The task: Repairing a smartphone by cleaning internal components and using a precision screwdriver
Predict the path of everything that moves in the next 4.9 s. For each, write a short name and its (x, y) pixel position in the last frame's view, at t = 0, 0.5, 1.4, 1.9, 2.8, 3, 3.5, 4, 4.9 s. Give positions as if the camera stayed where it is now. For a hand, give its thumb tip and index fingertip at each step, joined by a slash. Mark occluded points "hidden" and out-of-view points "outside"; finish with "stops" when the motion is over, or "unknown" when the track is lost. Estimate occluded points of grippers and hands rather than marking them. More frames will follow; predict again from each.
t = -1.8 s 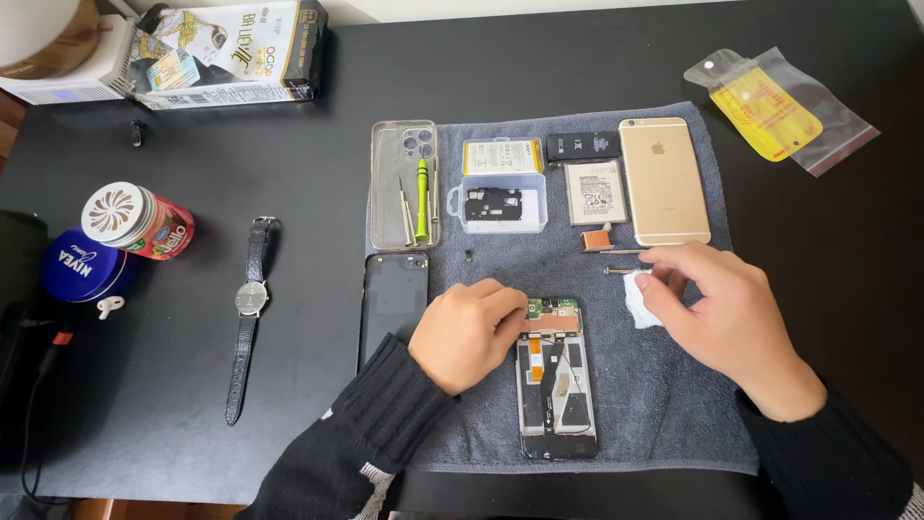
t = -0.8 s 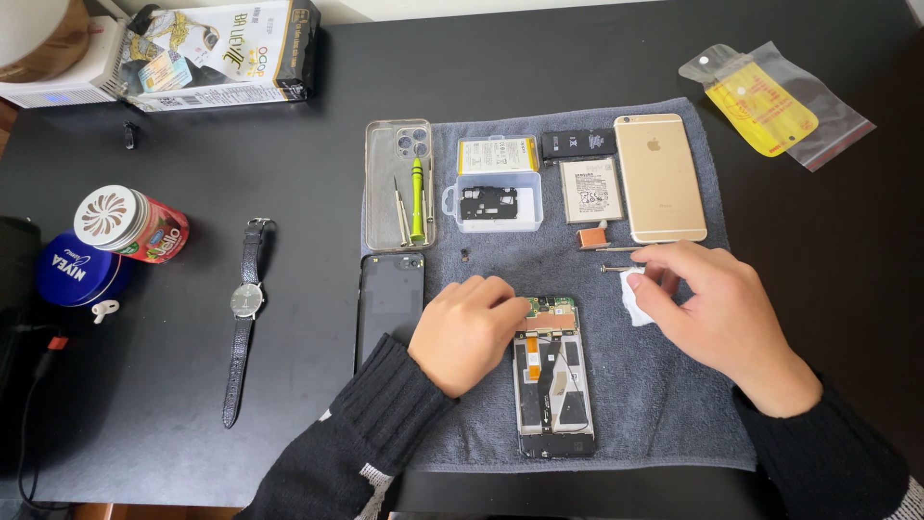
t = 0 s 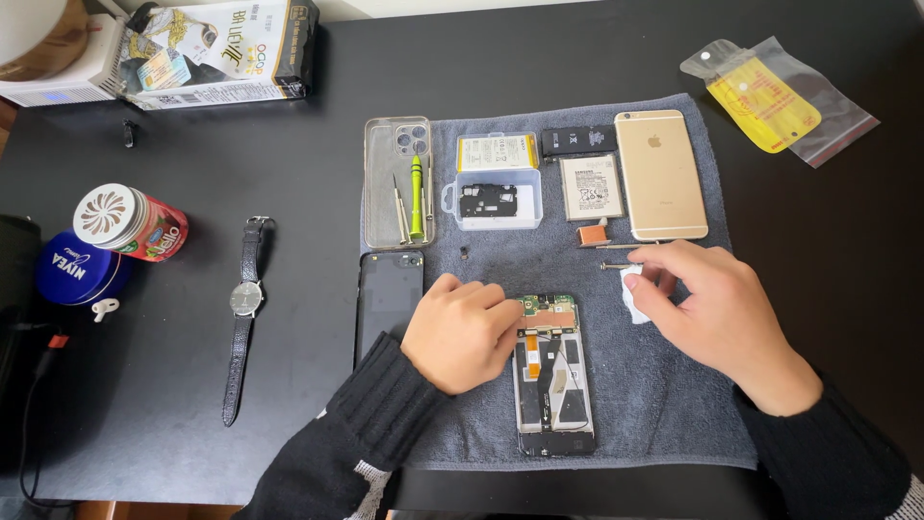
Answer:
left hand: (509, 318)/(497, 330) (512, 320)/(491, 335) (500, 329)/(498, 337) (504, 332)/(509, 330) (507, 334)/(499, 336) (512, 332)/(506, 331) (511, 332)/(505, 331) (508, 328)/(496, 332) (457, 262)/(456, 261)

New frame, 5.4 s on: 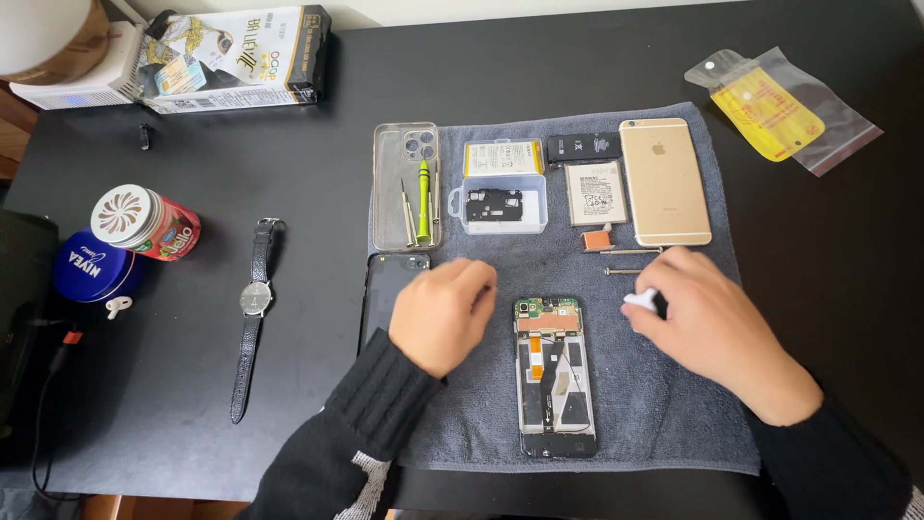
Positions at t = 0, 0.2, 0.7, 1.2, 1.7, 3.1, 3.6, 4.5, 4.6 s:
white cleaning wipe: (641, 300) (619, 313) (589, 327) (580, 344) (596, 350) (601, 370) (594, 381) stops
left hand: (485, 290)/(483, 291) (511, 298)/(516, 288) (556, 350)/(574, 326) (555, 345)/(567, 327) stops
right hand: (625, 314)/(650, 312) (607, 320)/(623, 319) (582, 333)/(567, 328) (583, 343)/(575, 340) (575, 353)/(588, 348) (581, 357)/(591, 355) (575, 362)/(585, 365) stops

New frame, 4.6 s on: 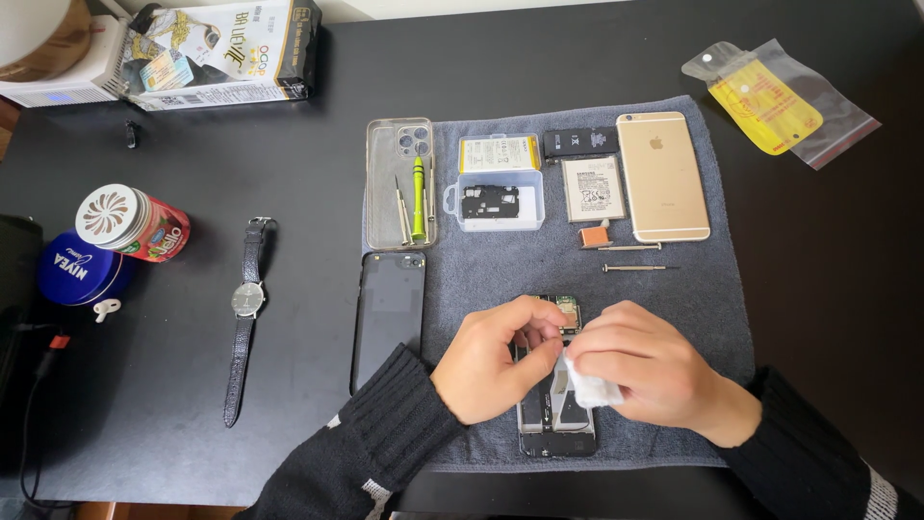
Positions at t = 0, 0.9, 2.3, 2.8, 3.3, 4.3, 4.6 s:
white cleaning wipe: (592, 384) (607, 339) (613, 340) (591, 355) (602, 350) (601, 361) (601, 363)
right hand: (575, 368)/(580, 370) (585, 344)/(581, 338) (589, 331)/(580, 327) (581, 343)/(570, 352) (591, 334)/(573, 333) (588, 343)/(569, 340) (587, 341)/(570, 339)

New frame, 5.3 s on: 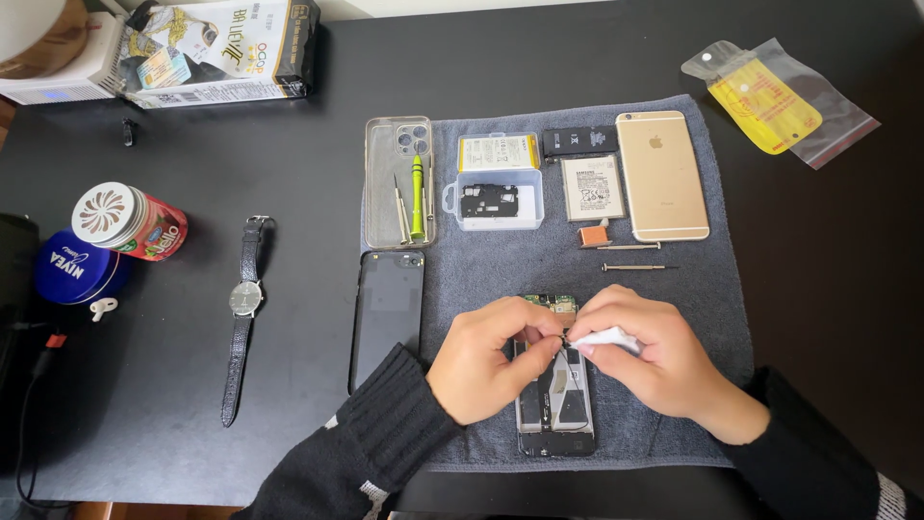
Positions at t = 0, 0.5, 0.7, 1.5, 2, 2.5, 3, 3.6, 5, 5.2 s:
white cleaning wipe: (606, 339) (619, 299) (624, 300) (607, 331) (606, 320) (606, 320) (606, 320) (603, 330) (552, 340) (555, 338)
left hand: (556, 341)/(561, 335) (550, 330)/(555, 328) (543, 327)/(568, 321) (547, 330)/(570, 323) (561, 353)/(565, 345) (552, 345)/(565, 337) stops
right hand: (586, 343)/(568, 342) (614, 303)/(605, 292) (614, 313)/(626, 296) (612, 311)/(606, 313) (574, 351)/(576, 349) (613, 329)/(621, 336) (615, 326)/(616, 297) (613, 337)/(632, 333) (567, 349)/(569, 344) (564, 350)/(570, 344)

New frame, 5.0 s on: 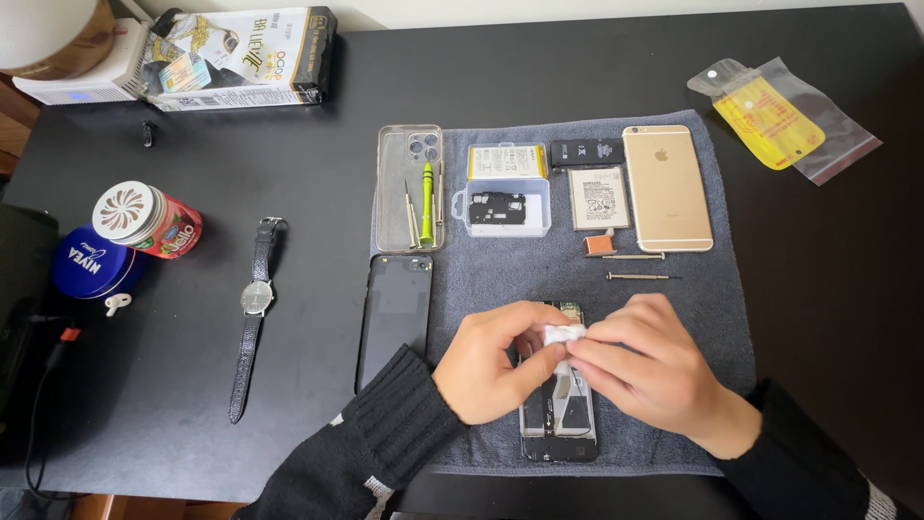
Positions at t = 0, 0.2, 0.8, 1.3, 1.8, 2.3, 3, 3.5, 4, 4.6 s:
right hand: (573, 353)/(574, 348) (569, 354)/(576, 348) (578, 355)/(576, 360) (577, 354)/(581, 358) (586, 352)/(587, 350) (590, 349)/(591, 354) (599, 343)/(592, 343) (586, 348)/(580, 341) stops

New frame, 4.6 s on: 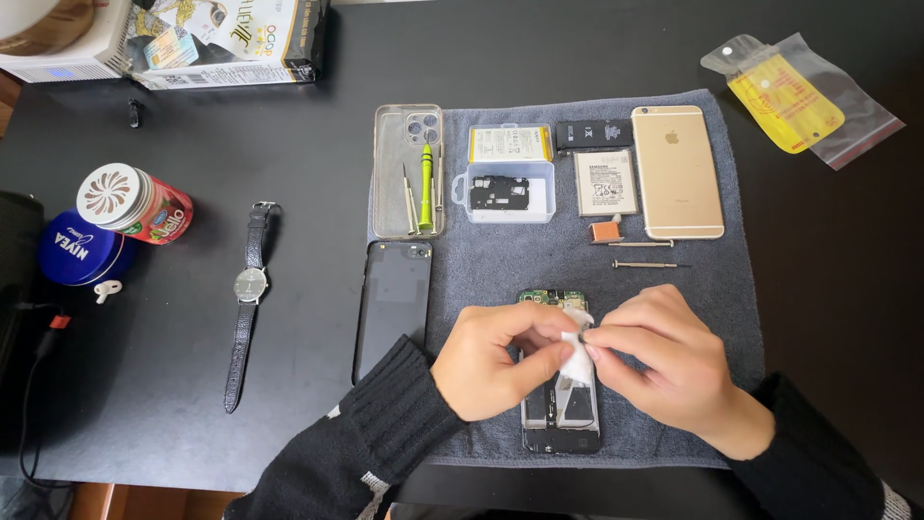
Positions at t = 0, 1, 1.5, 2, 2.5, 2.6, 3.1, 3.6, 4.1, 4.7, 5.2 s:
right hand: (589, 338)/(589, 341) (591, 342)/(590, 340) (592, 339)/(593, 339) (593, 343)/(595, 344) (594, 343)/(586, 340) (593, 345)/(587, 343) (595, 344)/(590, 341) (593, 348)/(582, 344) (592, 354)/(586, 344) (594, 358)/(586, 345) (603, 343)/(595, 346)

